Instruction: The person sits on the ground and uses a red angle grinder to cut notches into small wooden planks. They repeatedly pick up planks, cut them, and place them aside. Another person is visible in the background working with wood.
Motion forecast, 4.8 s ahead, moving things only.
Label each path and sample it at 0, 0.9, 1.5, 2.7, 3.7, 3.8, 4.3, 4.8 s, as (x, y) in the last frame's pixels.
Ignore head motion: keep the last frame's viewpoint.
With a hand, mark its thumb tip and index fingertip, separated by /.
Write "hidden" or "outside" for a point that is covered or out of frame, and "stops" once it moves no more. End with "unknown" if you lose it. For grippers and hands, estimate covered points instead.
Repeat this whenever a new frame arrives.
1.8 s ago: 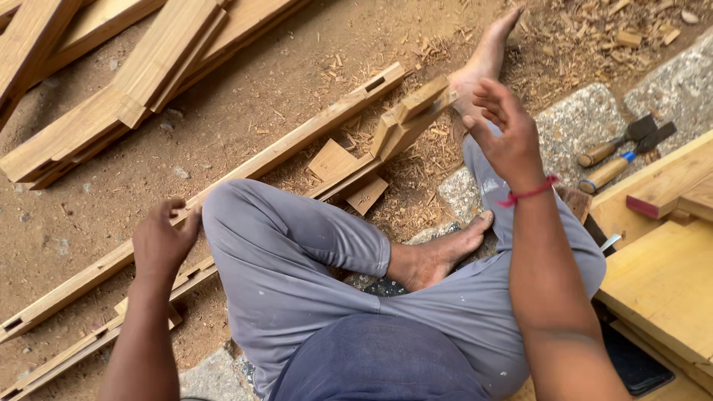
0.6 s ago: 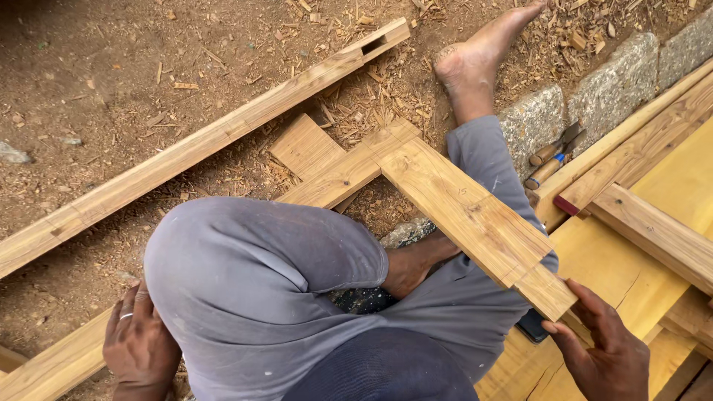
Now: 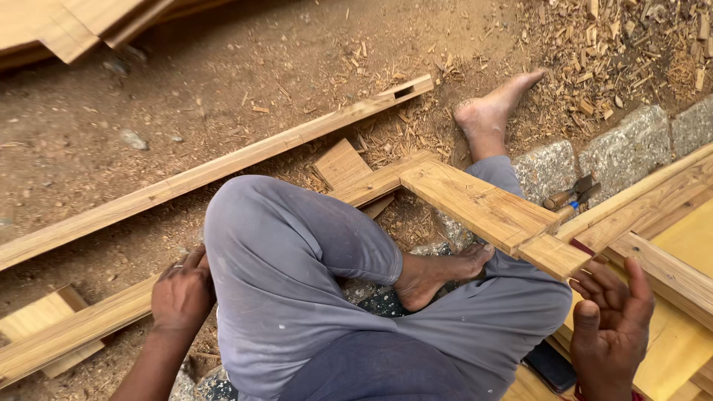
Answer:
short wooden plank with tenons: (488, 212) (441, 155) (513, 104) (551, 116) (571, 181) (576, 187) (594, 219) (612, 251)
long mortised wooden beam: (178, 184) (178, 184) (178, 184) (120, 190) (172, 197) (172, 190) (157, 191) (328, 170)
long mortised wooden beam: (128, 306) (159, 334) stops
left hand: (211, 269)/(214, 248) (298, 198)/(280, 166) (535, 144)/(505, 119) (125, 219)/(100, 201) (184, 215)/(171, 177) (185, 213)/(173, 176) (161, 211)/(140, 169) (168, 270)/(156, 261)
right hand: (574, 296)/(618, 261) (448, 273)/(453, 256) (460, 253)/(485, 220) (553, 133)/(643, 129) (573, 197)/(646, 199) (578, 202)/(648, 210) (609, 239)/(665, 250) (628, 282)/(678, 284)

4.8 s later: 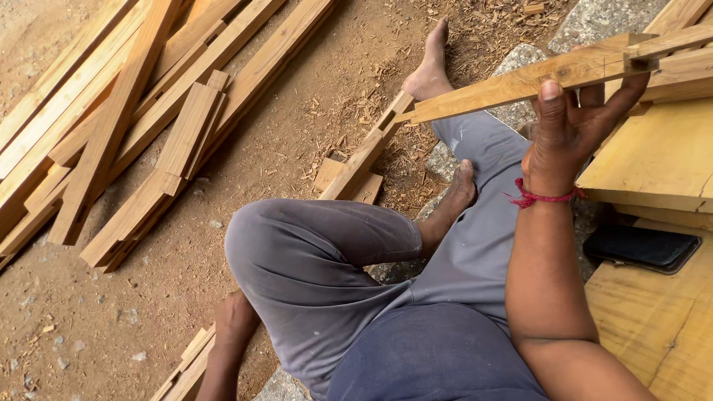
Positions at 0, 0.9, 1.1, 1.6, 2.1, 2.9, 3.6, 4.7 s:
short wooden plank with tenons: (546, 80) (502, 83) (422, 94) (374, 94) (355, 94) (360, 95) (351, 108) (341, 90)
long mortised wooden beam: (345, 182) (245, 282) (241, 283) (242, 275) (214, 283) stops
left hand: (263, 296)/(255, 293) (258, 295)/(236, 267) (247, 301)/(225, 265) (251, 293)/(230, 260) (319, 148)/(286, 111) (267, 178)/(246, 165) (358, 153)/(349, 153) (235, 219)/(212, 214)
right hand: (551, 92)/(643, 60) (476, 110)/(561, 63) (400, 123)/(466, 63) (357, 121)/(409, 53) (342, 122)/(377, 47) (398, 115)/(406, 91) (387, 127)/(384, 113) (366, 130)/(364, 115)

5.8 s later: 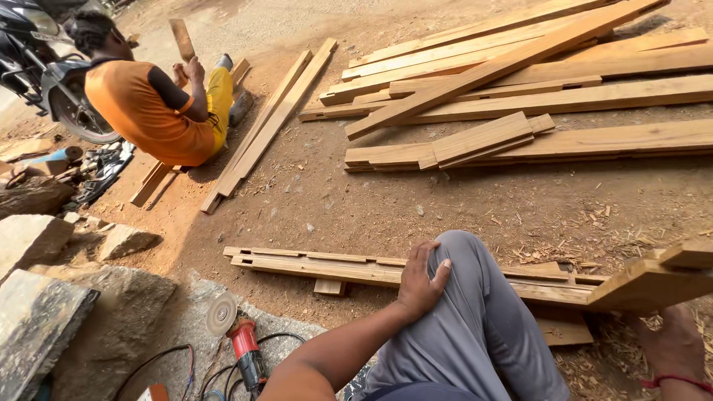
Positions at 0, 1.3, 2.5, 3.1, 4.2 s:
short wooden plank with tenons: (657, 281) outside hidden hidden hidden
long mortised wooden beam: (384, 278) (418, 77) (390, 265) (543, 305) (373, 275)
long mortised wooden beam: (384, 262) (412, 52) (380, 282) (544, 323) (357, 300)
left hand: (447, 263)/(435, 243) (396, 121)/(384, 84) (332, 243)/(333, 245) outside (377, 275)/(370, 249)

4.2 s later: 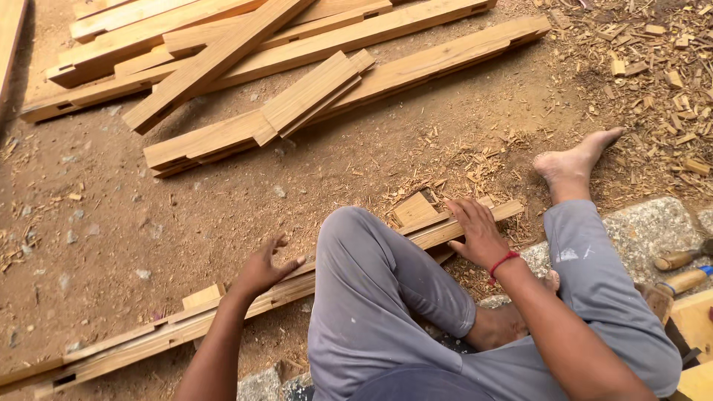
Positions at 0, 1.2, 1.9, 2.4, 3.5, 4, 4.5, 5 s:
long mortised wooden beam: (290, 291) (275, 278) (275, 278) (275, 278) (416, 261) (306, 296) stops
short wooden plank with tenons: (312, 95) (409, 250) (494, 201) (584, 195) (695, 335) (512, 185) (513, 184) (548, 196)
left hand: (300, 256)/(280, 229) (378, 135)/(407, 123) (516, 217)/(497, 184) (560, 175)/(549, 149) (290, 233)/(287, 220) (573, 244)/(562, 199) (535, 212)/(530, 199) (543, 229)/(542, 205)
right hand: (452, 242)/(449, 201) (521, 315)/(462, 304) (499, 314)/(527, 280) (629, 265)/(660, 251) (695, 329)/(647, 308) (609, 279)/(620, 256) (688, 349)/(700, 323) outside

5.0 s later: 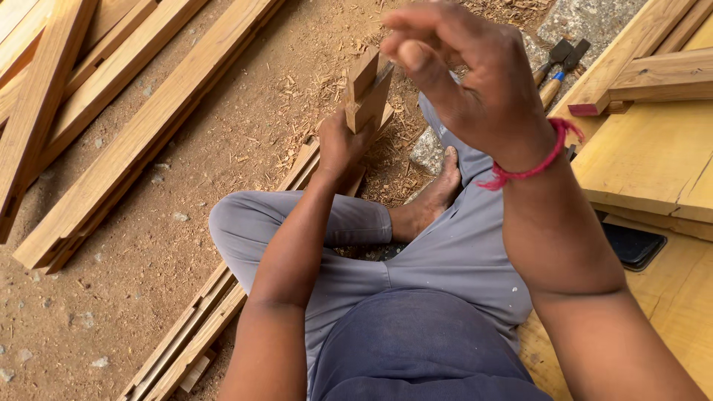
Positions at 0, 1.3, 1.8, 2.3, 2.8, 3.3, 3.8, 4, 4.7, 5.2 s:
short wooden plank with tenons: (368, 95) (357, 122) (346, 115) (334, 122) (332, 125) (331, 121) (322, 118) (323, 115) (247, 29) (288, 91)
left hand: (371, 121)/(358, 104) (368, 139)/(357, 128) (353, 161)/(345, 157) (352, 164)/(345, 157) (347, 168)/(339, 161) (349, 174)/(335, 159) (346, 161)/(338, 151) (347, 159)/(339, 150) (310, 63)/(293, 49) (158, 72)/(188, 84)
right hand: (412, 65)/(403, 44) (299, 21)/(320, 38) (381, 138)/(374, 116) (376, 143)/(372, 121) (374, 145)/(373, 127) (389, 126)/(385, 95) (391, 119)/(389, 98) (391, 116)/(389, 97) (407, 67)/(378, 76) (384, 56)/(381, 42)

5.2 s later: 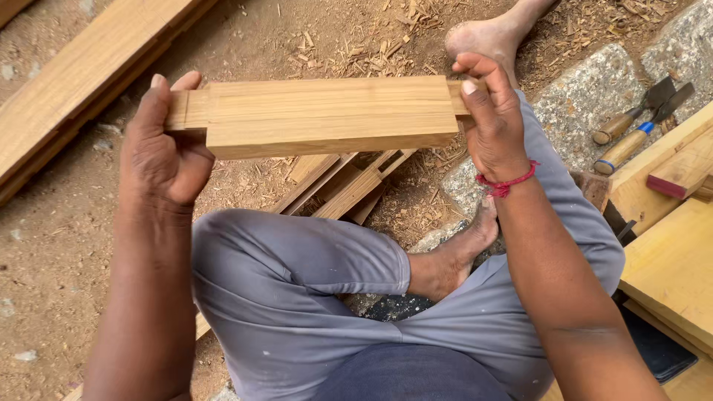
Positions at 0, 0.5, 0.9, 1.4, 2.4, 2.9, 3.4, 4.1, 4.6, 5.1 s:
short wooden plank with tenons: (329, 115) (312, 162) (308, 151) (323, 129) (307, 166) (307, 166) (356, 173) (355, 231) (355, 231) (342, 195)
red angle grinder: hidden hidden hidden hidden hidden outside outside (454, 292) (606, 264) (525, 217)
left hand: (148, 76)/(191, 82) (205, 178)/(217, 186) (187, 263)/(193, 264) (295, 152)/(276, 133) (241, 256)/(224, 242) outside outside outside/(387, 393) (521, 373)/(502, 337) (388, 220)/(376, 148)
right hand: (466, 87)/(465, 62) (397, 125)/(397, 105) (419, 92)/(418, 80) (397, 79)/(404, 73) (440, 136)/(439, 123) unknown

